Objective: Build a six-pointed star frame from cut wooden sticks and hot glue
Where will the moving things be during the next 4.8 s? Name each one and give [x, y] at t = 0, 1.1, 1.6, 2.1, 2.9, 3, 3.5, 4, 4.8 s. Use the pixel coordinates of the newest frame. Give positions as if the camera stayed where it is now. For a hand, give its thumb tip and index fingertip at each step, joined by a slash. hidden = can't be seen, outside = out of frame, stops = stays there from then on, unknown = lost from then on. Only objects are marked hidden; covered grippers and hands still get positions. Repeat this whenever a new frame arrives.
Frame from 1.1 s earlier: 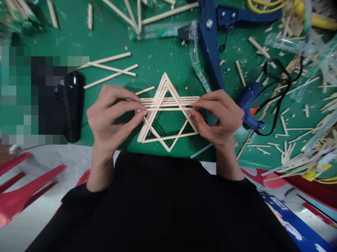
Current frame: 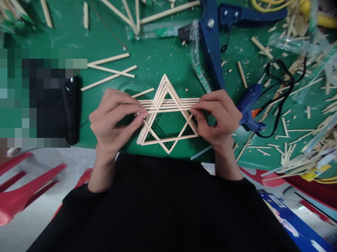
left hand: [148, 113]/[150, 113] [150, 113]/[146, 111] [153, 118]/[148, 109] [150, 112]/[151, 112] [149, 113]/[147, 103] [148, 111]/[148, 103] [147, 111]/[144, 106] [152, 116]/[146, 112] [151, 116]/[144, 115]
right hand: [193, 108]/[189, 112] [192, 109]/[193, 114] [192, 113]/[195, 99] [191, 109]/[190, 110] [190, 113]/[193, 100] [191, 112]/[190, 107] [189, 110]/[189, 111] stops

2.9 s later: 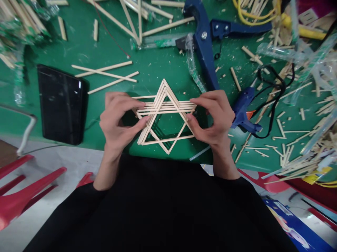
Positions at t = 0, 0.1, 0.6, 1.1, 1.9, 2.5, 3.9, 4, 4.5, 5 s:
wooden six-pointed star frame: [166, 118] [166, 118] [166, 118] [166, 118] [166, 118] [166, 118] [166, 118] [161, 118] [157, 122] [157, 122]
thin wooden stick: [165, 112] [165, 112] [163, 111] [163, 112] [164, 111] [163, 112] [154, 113] [150, 112] [148, 96] [166, 110]
left hand: [149, 114]/[148, 105] [149, 113]/[148, 104] [148, 113]/[145, 107] [152, 117]/[146, 113] [151, 117]/[145, 116] [153, 118]/[147, 114] [142, 106]/[142, 111] [134, 107]/[134, 113] [103, 115]/[106, 120] [144, 132]/[138, 132]
right hand: [188, 114]/[189, 102] [189, 113]/[187, 108] [187, 112]/[187, 112] [187, 112]/[186, 112] [186, 110]/[186, 111] [187, 110]/[187, 114] [202, 111]/[199, 102] [200, 113]/[199, 101] [182, 117]/[181, 113] [167, 102]/[164, 108]

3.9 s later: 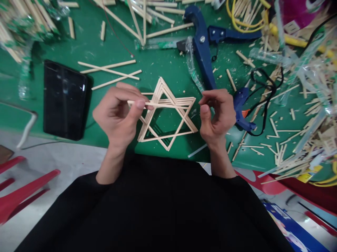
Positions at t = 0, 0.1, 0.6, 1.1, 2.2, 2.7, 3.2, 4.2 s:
wooden six-pointed star frame: [165, 115] [161, 114] [158, 116] [158, 116] [157, 115] [156, 114] [157, 116] [153, 115]
thin wooden stick: [157, 105] [153, 104] [152, 88] [170, 98] [135, 79] stops
left hand: [147, 97]/[145, 103] [139, 96]/[138, 104] [114, 99]/[111, 110] [147, 121]/[142, 121] [161, 110]/[171, 97] [159, 107]/[174, 99] [168, 112]/[172, 98] [133, 107]/[140, 102]
right hand: [201, 105]/[198, 97] [199, 108]/[198, 96] [182, 112]/[181, 107] [169, 93]/[166, 100] [172, 104]/[168, 111] [178, 100]/[175, 108] [185, 99]/[177, 104] [156, 108]/[150, 109]

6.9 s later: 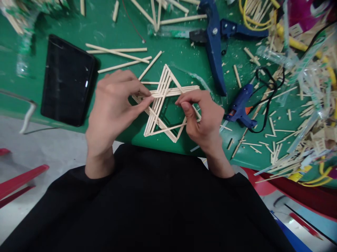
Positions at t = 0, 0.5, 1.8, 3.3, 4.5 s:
wooden six-pointed star frame: [168, 105] [172, 104] [164, 99] [174, 94] [181, 94]
left hand: [155, 96]/[153, 101] [148, 85]/[136, 75] [143, 91]/[128, 90] [147, 95]/[151, 97] [174, 135]/[194, 120]
right hand: [184, 103]/[176, 108] [178, 110]/[175, 114] [171, 106]/[165, 110] [168, 103]/[165, 105] [164, 123]/[174, 138]

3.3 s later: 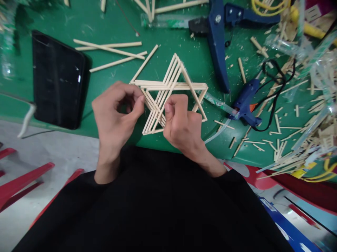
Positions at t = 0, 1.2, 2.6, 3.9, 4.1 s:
wooden six-pointed star frame: [172, 96] [178, 97] [175, 101] [180, 98] [180, 99]
left hand: [143, 96]/[147, 99] [172, 141]/[193, 129] unknown
right hand: [166, 105]/[163, 107] [160, 130]/[172, 143] [200, 90]/[193, 84] [219, 94]/[207, 90] [208, 95]/[199, 90]

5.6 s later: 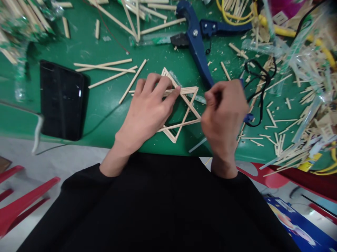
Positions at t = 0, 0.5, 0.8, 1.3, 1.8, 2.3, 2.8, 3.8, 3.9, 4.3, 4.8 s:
blue hot glue gun: [247, 115] [235, 99] [251, 98] [259, 110] [227, 108] [250, 89] [246, 89] stops
thin wooden stick: [105, 68] [105, 78] [102, 71] [139, 72] [138, 64] [166, 97] [168, 97] [169, 96] stops
left hand: [172, 99]/[182, 89] [111, 77]/[110, 70] [108, 72]/[105, 69] [138, 78]/[140, 77] [137, 88]/[147, 76] [163, 97]/[164, 97] [162, 101]/[165, 93] [149, 100]/[149, 97] [149, 100]/[149, 98] [149, 100]/[148, 97] [149, 100]/[149, 94]
right hand: [211, 91]/[206, 97] [229, 119]/[234, 98] [244, 106]/[254, 99] [229, 109]/[238, 111] [199, 114]/[211, 111] [250, 99]/[262, 75] [203, 102]/[197, 86] [194, 97]/[190, 93] [195, 96]/[191, 95] [194, 95]/[191, 92] [194, 94]/[190, 89]

